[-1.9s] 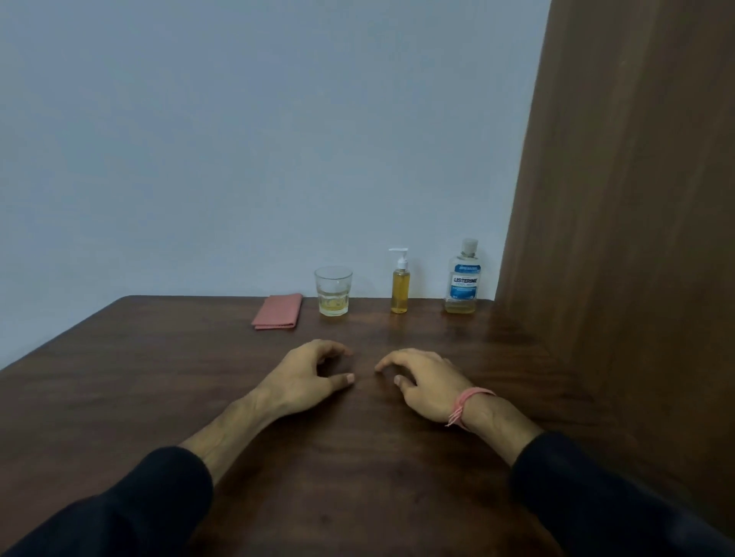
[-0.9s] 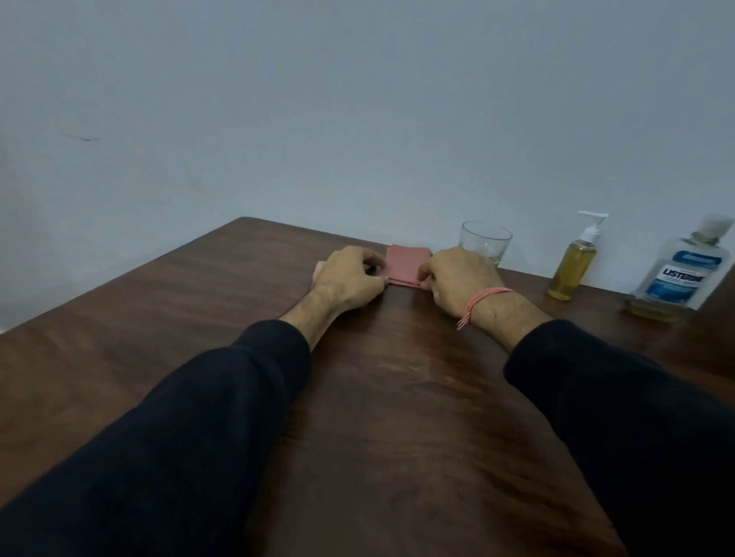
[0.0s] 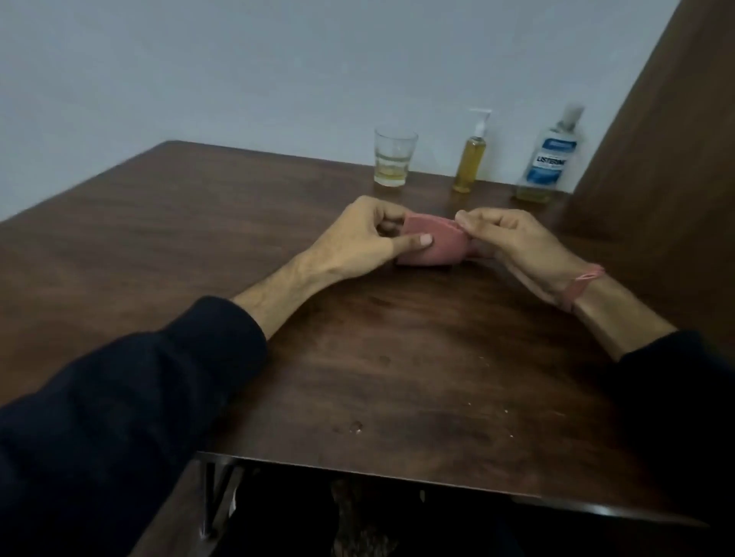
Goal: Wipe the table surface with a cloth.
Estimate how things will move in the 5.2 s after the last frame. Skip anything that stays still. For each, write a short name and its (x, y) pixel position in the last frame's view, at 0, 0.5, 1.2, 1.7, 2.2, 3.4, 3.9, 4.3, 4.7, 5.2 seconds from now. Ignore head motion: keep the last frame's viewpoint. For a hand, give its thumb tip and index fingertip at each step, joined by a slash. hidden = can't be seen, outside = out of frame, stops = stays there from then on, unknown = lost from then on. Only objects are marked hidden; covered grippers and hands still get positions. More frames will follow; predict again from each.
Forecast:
pink cloth: (436, 239) (447, 228) (447, 258) (468, 267) (483, 325) (548, 400) (558, 400) (583, 365) (569, 314) (475, 329)
left hand: (427, 241)/(425, 231) (441, 222)/(439, 208) (415, 238)/(429, 228) (405, 250)/(409, 233) (405, 257)/(409, 248) stops
right hand: (457, 230)/(444, 237) (465, 240)/(463, 206) (480, 248)/(458, 254) (491, 276)/(464, 252) (526, 346)/(472, 327) (571, 450)/(526, 376) (554, 429)/(529, 370) (579, 388)/(565, 337) (585, 328)/(551, 283) (499, 350)/(464, 310)

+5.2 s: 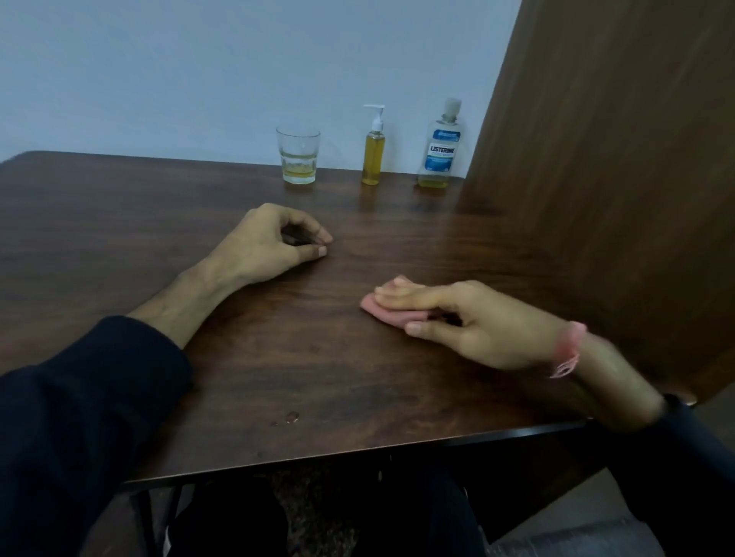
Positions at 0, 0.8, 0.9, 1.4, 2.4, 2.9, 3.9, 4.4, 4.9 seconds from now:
pink cloth: (394, 304) (312, 348) (251, 397) (348, 320) (236, 344) (338, 232) (465, 281) (546, 354) (377, 321)
left hand: (323, 251)/(326, 242) (320, 251)/(324, 241) (321, 252)/(325, 241) (319, 237)/(318, 220) (288, 192)/(288, 184) (284, 183)/(284, 178) (288, 195)/(291, 192) (295, 205)/(298, 204) (302, 206)/(303, 203)
right hand: (417, 319)/(382, 289) (321, 383)/(281, 346) (279, 425)/(230, 384) (341, 325)/(309, 299) (255, 360)/(229, 310) (333, 231)/(330, 213) (471, 296)/(447, 270) (557, 373)/(520, 329) (392, 327)/(364, 285)

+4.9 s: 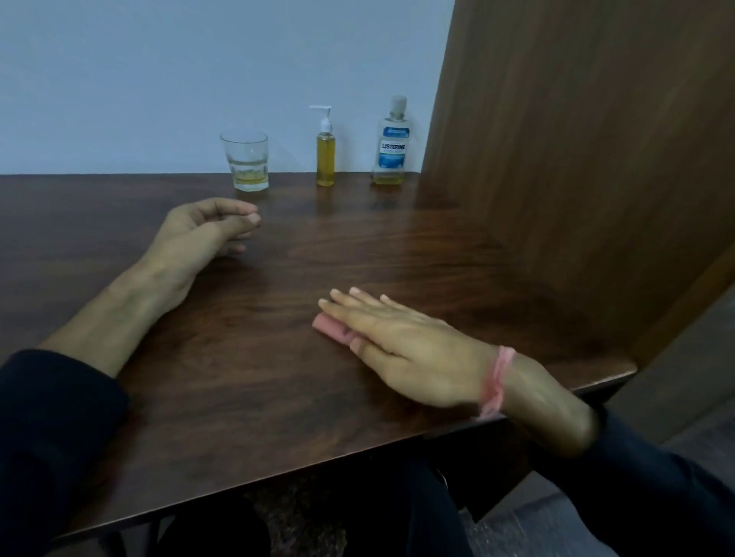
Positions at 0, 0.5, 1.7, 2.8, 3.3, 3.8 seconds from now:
pink cloth: (338, 327) (276, 238) (278, 218) (254, 226) (181, 183) (178, 180)
left hand: (253, 217)/(253, 213) (254, 222)/(252, 216) (260, 223)/(256, 200) (242, 211)/(235, 200) (173, 177)/(155, 166) (178, 177)/(137, 158)
right hand: (352, 332)/(321, 293) (271, 238)/(267, 220) (289, 193)/(297, 193) (270, 229)/(274, 198) (196, 197)/(196, 185) (198, 190)/(205, 175)

